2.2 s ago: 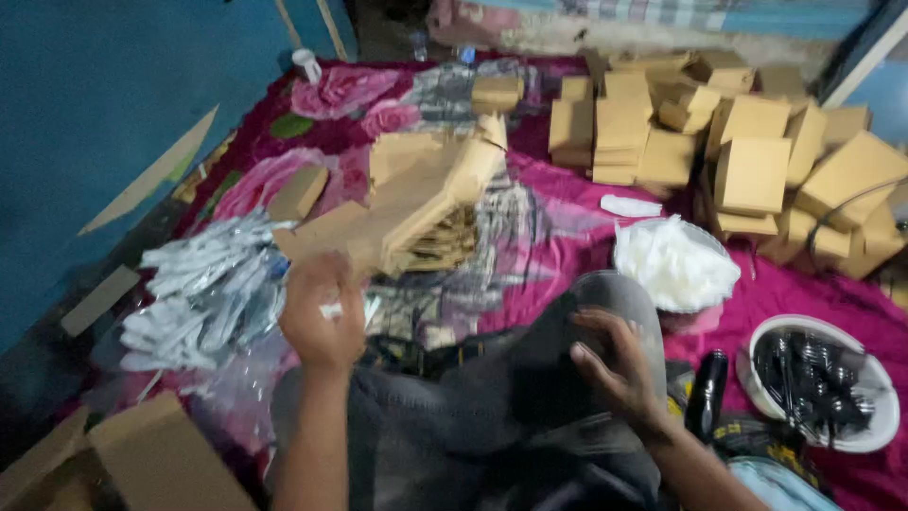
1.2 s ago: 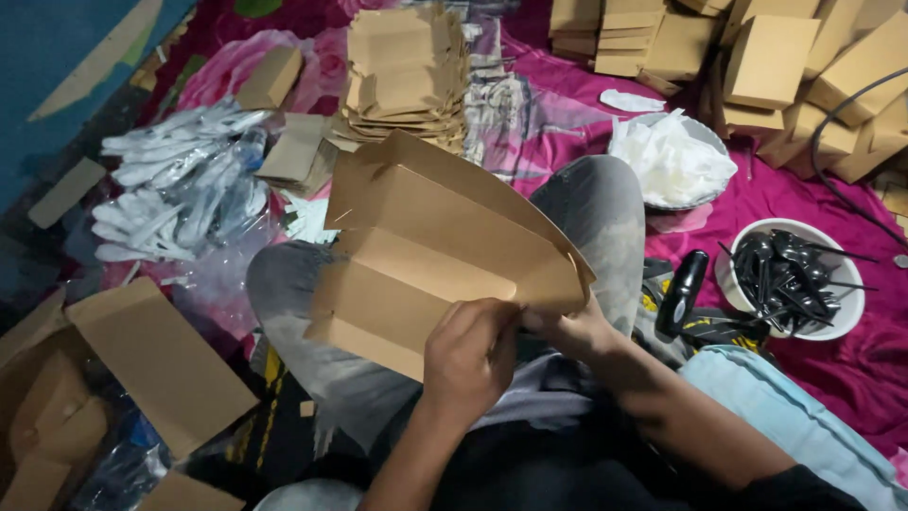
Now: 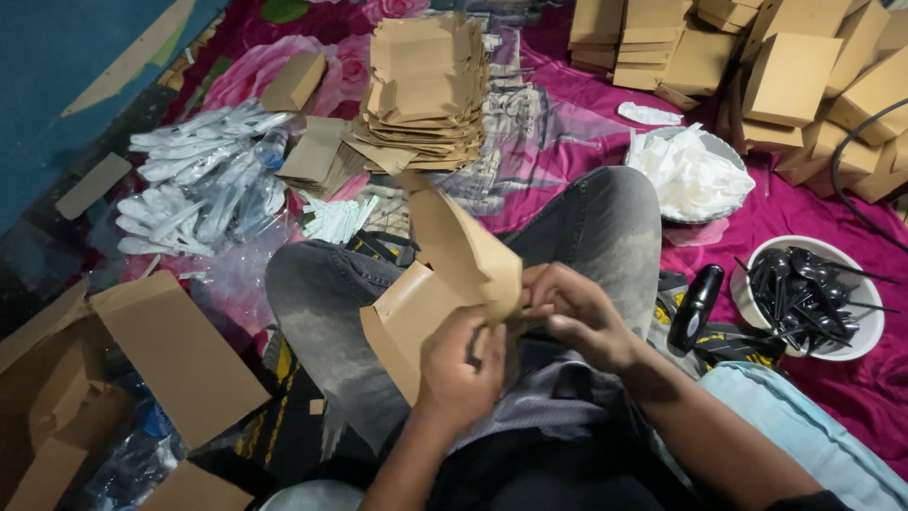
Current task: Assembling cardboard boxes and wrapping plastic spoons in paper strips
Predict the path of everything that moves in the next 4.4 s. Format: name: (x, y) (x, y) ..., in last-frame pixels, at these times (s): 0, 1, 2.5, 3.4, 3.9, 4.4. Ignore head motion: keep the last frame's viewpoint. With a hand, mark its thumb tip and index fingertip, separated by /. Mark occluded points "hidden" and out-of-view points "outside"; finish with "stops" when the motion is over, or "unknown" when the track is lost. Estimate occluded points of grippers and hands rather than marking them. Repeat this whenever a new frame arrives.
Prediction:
brown cardboard clamshell box: (443, 281) (448, 195) (431, 311) (429, 265) (465, 290) (426, 267)
left hand: (499, 326)/(499, 313) (329, 241)/(310, 215) (427, 317)/(456, 290) (450, 272)/(463, 262) (442, 310)/(454, 296) (455, 312)/(442, 293)
right hand: (555, 323)/(533, 307) (555, 208)/(581, 168) (516, 320)/(517, 306) (501, 366)/(487, 285) (488, 368)/(482, 355) (484, 325)/(492, 323)

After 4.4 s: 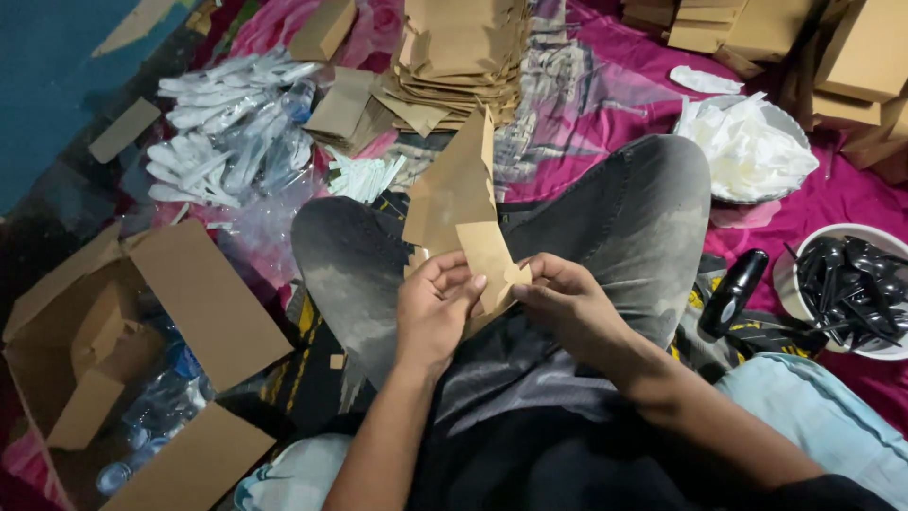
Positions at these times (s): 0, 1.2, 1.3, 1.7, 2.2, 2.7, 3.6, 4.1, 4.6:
brown cardboard clamshell box: (457, 227) (439, 238) (440, 237) (444, 237) (450, 234) (448, 236) (496, 257) (475, 274) (453, 268)
left hand: (484, 276)/(471, 255) (494, 288)/(483, 271) (498, 290)/(487, 272) (495, 293)/(484, 281) (486, 284)/(486, 282) (484, 283)/(482, 279) (508, 307)/(520, 275) (518, 280)/(510, 293) (510, 291)/(494, 273)
right hand: (513, 290)/(522, 289) (524, 286)/(536, 282) (521, 286)/(535, 282) (517, 294)/(529, 282) (515, 282)/(534, 263) (512, 287)/(523, 275) (542, 262)/(536, 248) (537, 283)/(520, 287) (538, 284)/(544, 264)

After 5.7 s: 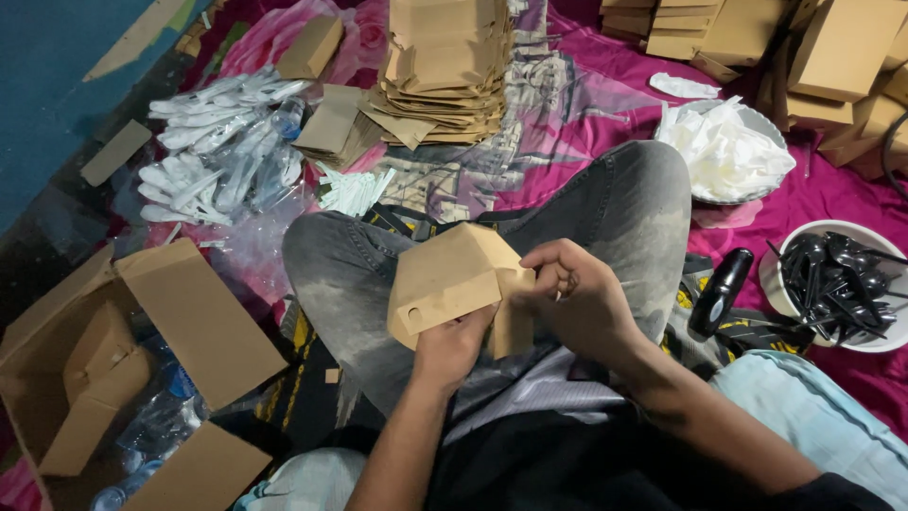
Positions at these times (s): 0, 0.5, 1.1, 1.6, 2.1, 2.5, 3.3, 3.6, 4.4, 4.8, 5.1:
brown cardboard clamshell box: (461, 281) (470, 253) (521, 287) (450, 252) (459, 248) (458, 248) (453, 264) (474, 259) (479, 260) (470, 255) (468, 240)
left hand: (494, 302)/(484, 281) (498, 318)/(501, 325) (478, 299)/(480, 284) (436, 319)/(388, 244) (423, 265)/(442, 258) (408, 266)/(424, 249) (469, 286)/(461, 267) (488, 294)/(487, 277) (483, 292)/(491, 275) (476, 293)/(483, 279) (504, 300)/(523, 280)
right hand: (517, 294)/(526, 261) (588, 238)/(532, 234) (565, 278)/(564, 208) (540, 279)/(519, 260) (510, 291)/(521, 264) (520, 303)/(515, 281) (523, 303)/(512, 271) (527, 302)/(529, 282) (522, 287)/(541, 284) (521, 280)/(518, 282) (519, 311)/(545, 240)

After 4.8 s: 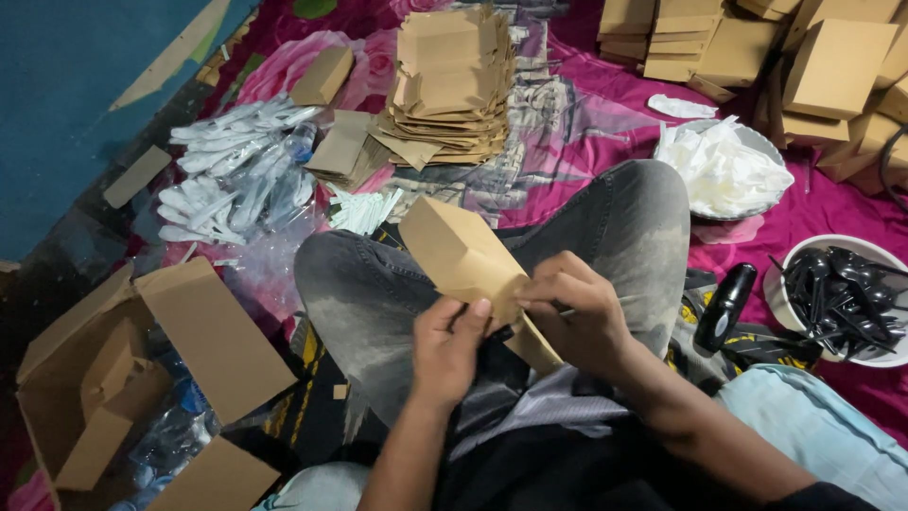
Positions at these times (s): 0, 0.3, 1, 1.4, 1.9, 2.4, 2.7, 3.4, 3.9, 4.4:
brown cardboard clamshell box: (472, 270) (470, 255) (414, 259) (424, 277) (428, 285) (434, 285) (438, 277) (448, 285) (460, 288) (443, 293)
left hand: (479, 307)/(486, 294) (504, 312)/(523, 292) (519, 312)/(528, 298) (496, 307)/(506, 289) (500, 308)/(508, 298) (501, 303)/(507, 299) (508, 296)/(513, 293) (512, 305)/(506, 283) (507, 313)/(508, 298) (503, 321)/(532, 298)
right hand: (521, 293)/(518, 295) (519, 323)/(543, 255) (555, 263)/(560, 248) (553, 268)/(553, 233) (516, 303)/(510, 269) (509, 296)/(523, 272) (522, 295)/(538, 265) (523, 288)/(535, 255) (527, 300)/(533, 281) (540, 303)/(537, 282)

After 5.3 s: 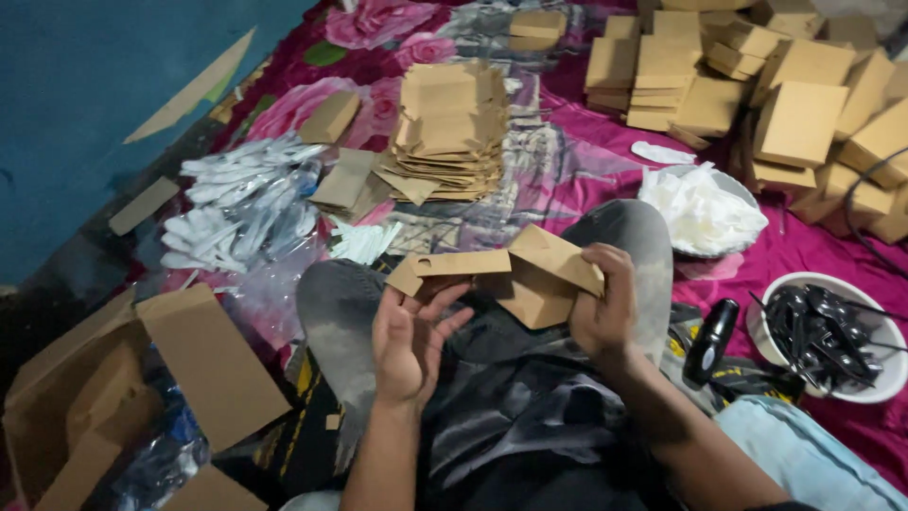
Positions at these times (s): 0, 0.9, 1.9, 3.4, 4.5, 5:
brown cardboard clamshell box: (499, 273) (477, 302) (457, 306) (468, 294) (438, 289) (426, 296)
left hand: (401, 304)/(416, 262) (506, 322)/(502, 315) (513, 321)/(511, 307) (498, 331)/(507, 322) (495, 367)/(492, 359) (486, 298)/(482, 292)
right hand: (599, 276)/(586, 253) (524, 307)/(521, 305) (522, 320)/(528, 325) (516, 327)/(518, 324) (551, 283)/(542, 275) (527, 304)/(518, 309)

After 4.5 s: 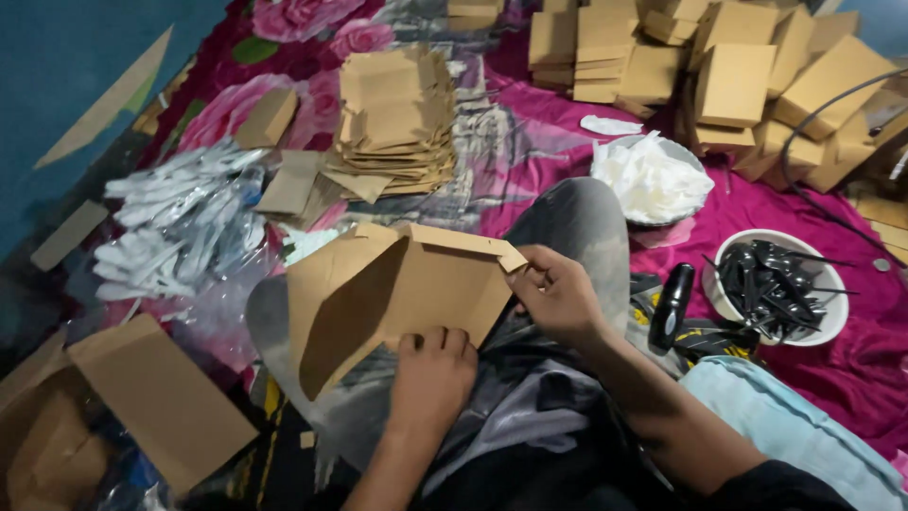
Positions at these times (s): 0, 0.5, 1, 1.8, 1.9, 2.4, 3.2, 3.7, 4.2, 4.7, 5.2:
brown cardboard clamshell box: (397, 291) (384, 301) (378, 296) (386, 330) (386, 337) (383, 337) (414, 309) (404, 303) (396, 315) (400, 300) (418, 281)
left hand: (465, 363)/(461, 356) (447, 295)/(443, 288) (444, 293)/(431, 278) (464, 307)/(471, 326) (463, 312)/(474, 331) (470, 302)/(467, 311) (487, 316)/(482, 296) (479, 321)/(471, 296) (478, 320)/(467, 303) (469, 317)/(463, 308) (474, 323)/(473, 314)
right hand: (511, 271)/(502, 264) (489, 296)/(480, 303) (483, 307)/(479, 313) (476, 314)/(481, 287) (472, 311)/(477, 286) (477, 315)/(473, 306) (513, 296)/(508, 305) (498, 302)/(499, 305) (489, 312)/(494, 314) (486, 319)/(483, 315) (475, 328)/(489, 301)

